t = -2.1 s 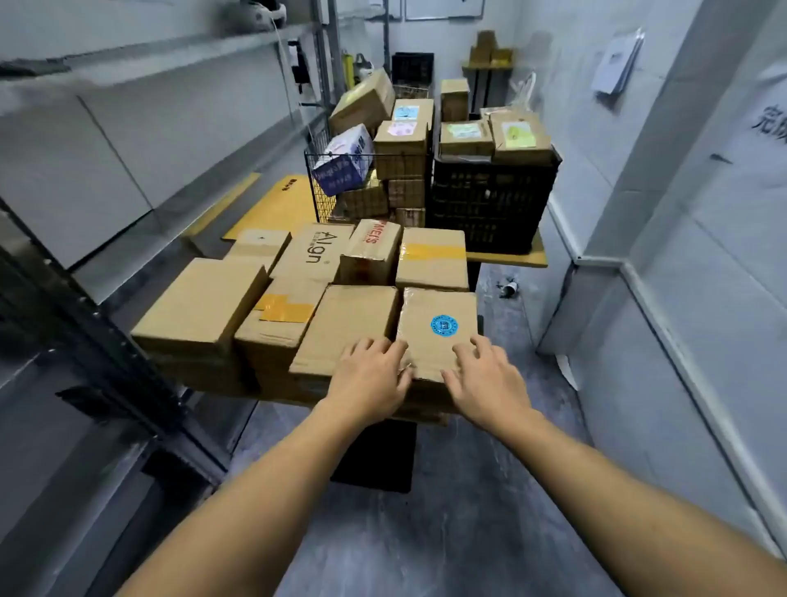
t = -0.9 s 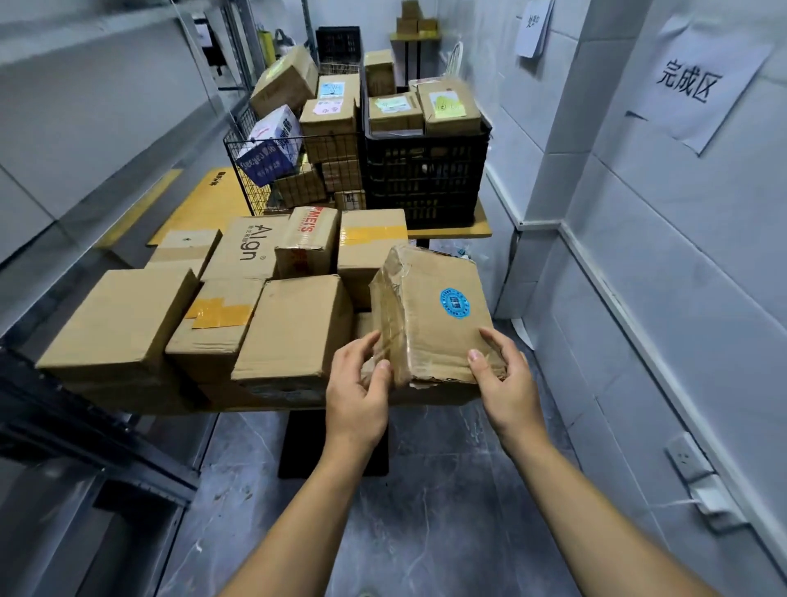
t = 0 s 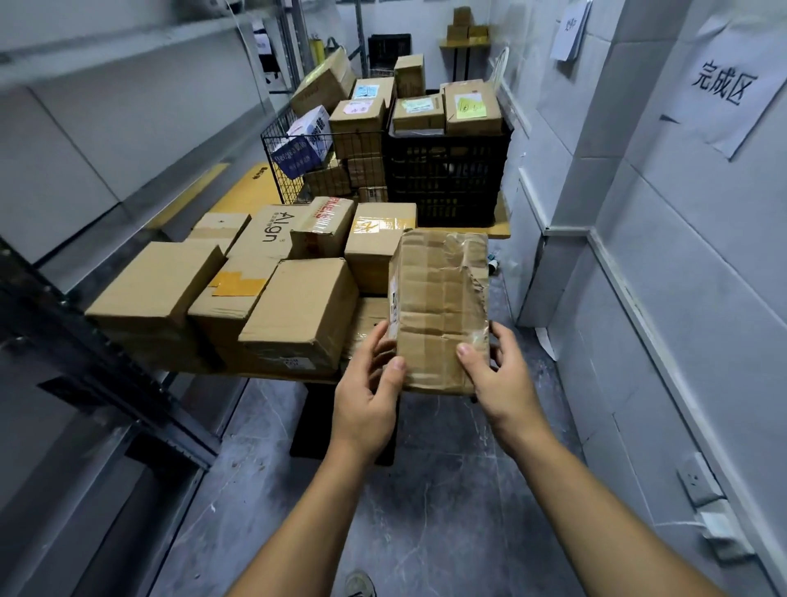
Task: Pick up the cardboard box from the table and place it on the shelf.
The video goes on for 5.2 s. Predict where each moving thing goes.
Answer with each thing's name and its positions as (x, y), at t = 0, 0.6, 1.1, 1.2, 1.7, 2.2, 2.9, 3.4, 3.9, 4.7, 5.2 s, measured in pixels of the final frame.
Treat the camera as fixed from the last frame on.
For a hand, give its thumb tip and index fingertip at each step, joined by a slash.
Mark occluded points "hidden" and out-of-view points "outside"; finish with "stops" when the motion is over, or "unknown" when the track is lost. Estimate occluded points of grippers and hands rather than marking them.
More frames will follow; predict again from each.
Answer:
cardboard box with round blue sticker and blue-striped label: (439, 311) (417, 320) (394, 324) (381, 328) (212, 344) outside hidden hidden hidden hidden hidden
left hand: (403, 361)/(389, 320) (386, 370)/(365, 331) (367, 382)/(340, 339) (355, 391)/(326, 349) (201, 420)/(159, 379) outside unknown
right hand: (454, 341)/(475, 320) (470, 351)/(477, 314) (424, 358)/(440, 312) (403, 369)/(424, 314) (246, 378)/(273, 317) outside/(18, 320) unknown

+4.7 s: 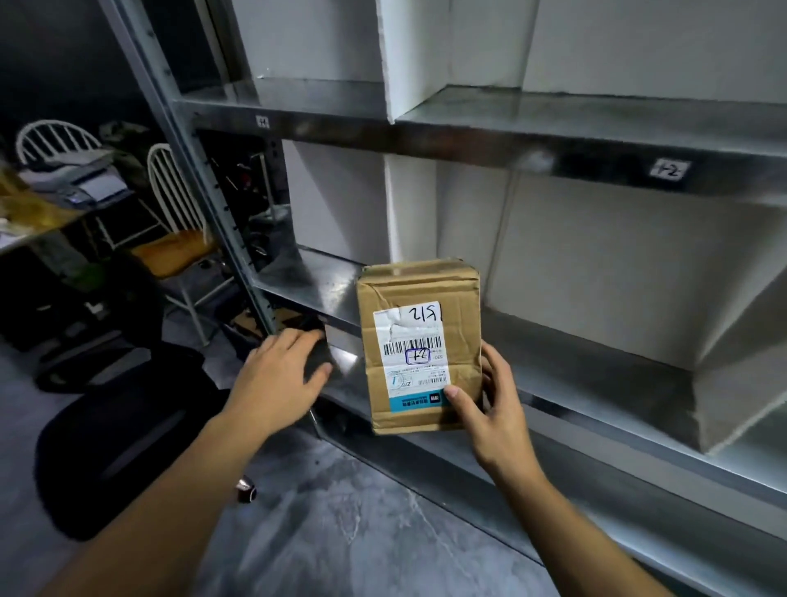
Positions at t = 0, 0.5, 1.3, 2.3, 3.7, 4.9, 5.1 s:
cardboard box with round blue sticker and blue-striped label: (421, 347) (302, 290) (309, 226) (304, 233) hidden hidden hidden
left hand: (328, 364)/(318, 330) (227, 308)/(232, 284) (248, 259)/(255, 241) (242, 271)/(254, 254) outside unknown
right hand: (448, 387)/(472, 342) (313, 322)/(339, 287) (310, 247)/(333, 227) (305, 269)/(333, 257) unknown

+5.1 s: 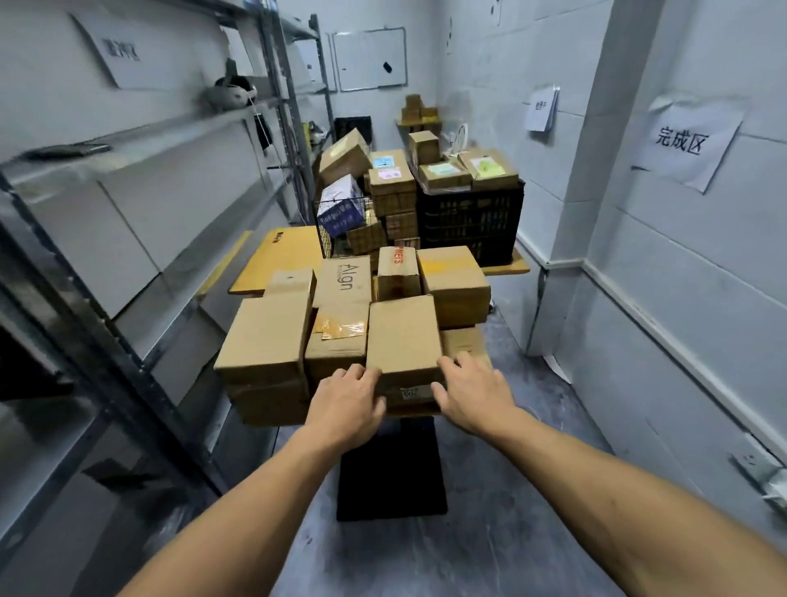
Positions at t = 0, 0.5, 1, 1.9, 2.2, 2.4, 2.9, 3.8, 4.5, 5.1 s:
plain cardboard box with white label marked 2-1: (405, 345) (405, 345) (413, 345) (417, 325) (419, 327) (430, 323) (429, 319) (423, 325) (354, 339) outside
left hand: (386, 392)/(381, 364) (391, 365)/(381, 350) (402, 368)/(394, 347) (411, 338)/(390, 318) (427, 348)/(400, 319) (433, 347)/(408, 317) (408, 326)/(386, 325) (416, 357)/(392, 321) (331, 405)/(314, 378) unknown
right hand: (431, 382)/(441, 366) (422, 351)/(426, 336) (433, 344)/(440, 328) (463, 345)/(460, 323) (454, 321)/(454, 309) (449, 329)/(466, 303) (463, 328)/(472, 300) (451, 343)/(468, 305) (384, 363)/(403, 320) outside

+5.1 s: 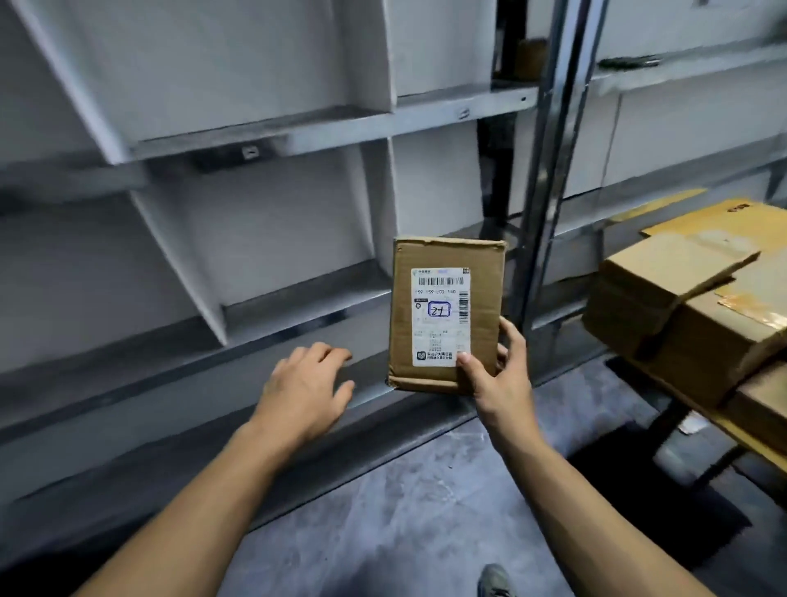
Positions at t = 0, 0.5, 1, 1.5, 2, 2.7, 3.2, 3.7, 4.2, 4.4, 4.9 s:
plain cardboard box with white label marked 2-1: (446, 314) (161, 367) outside outside outside outside outside outside outside stops
left hand: (353, 376)/(349, 347) (80, 477)/(77, 447) outside outside outside outside outside outside outside outside outside
right hand: (460, 353)/(496, 314) (211, 390)/(235, 339) outside/(7, 365) outside outside outside outside outside outside outside outside

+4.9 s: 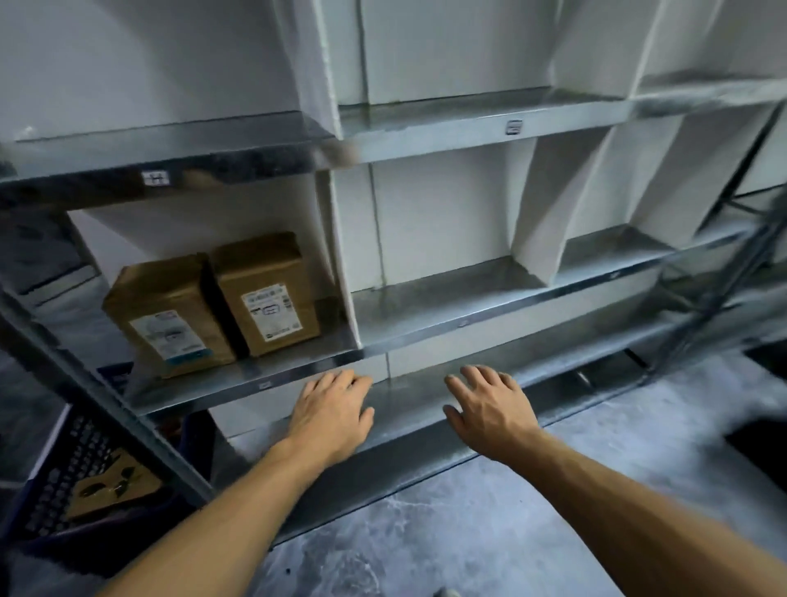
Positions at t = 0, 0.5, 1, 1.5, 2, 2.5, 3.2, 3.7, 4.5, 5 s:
left hand: (376, 400)/(374, 370) (679, 346)/(676, 320) outside outside outside outside outside outside outside outside
right hand: (446, 409)/(453, 385) (759, 375)/(770, 367) outside outside outside outside outside outside outside outside

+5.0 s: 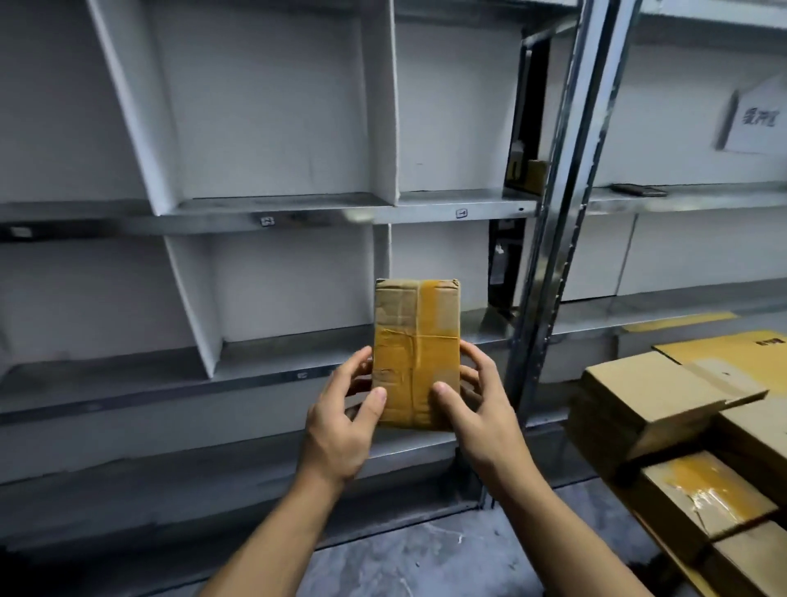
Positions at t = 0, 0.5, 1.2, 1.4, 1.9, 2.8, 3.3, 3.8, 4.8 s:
small cardboard box with orange tape: (417, 353) (196, 368) outside outside outside (34, 335) (48, 344) (47, 341) hidden
left hand: (380, 390)/(373, 350) (135, 420)/(123, 377) outside outside outside outside outside outside (253, 377)/(274, 347)
right hand: (434, 382)/(457, 340) (233, 398)/(259, 352) outside outside outside (31, 350)/(66, 325) (44, 366)/(83, 339) (43, 365)/(85, 337) (283, 409)/(313, 389)

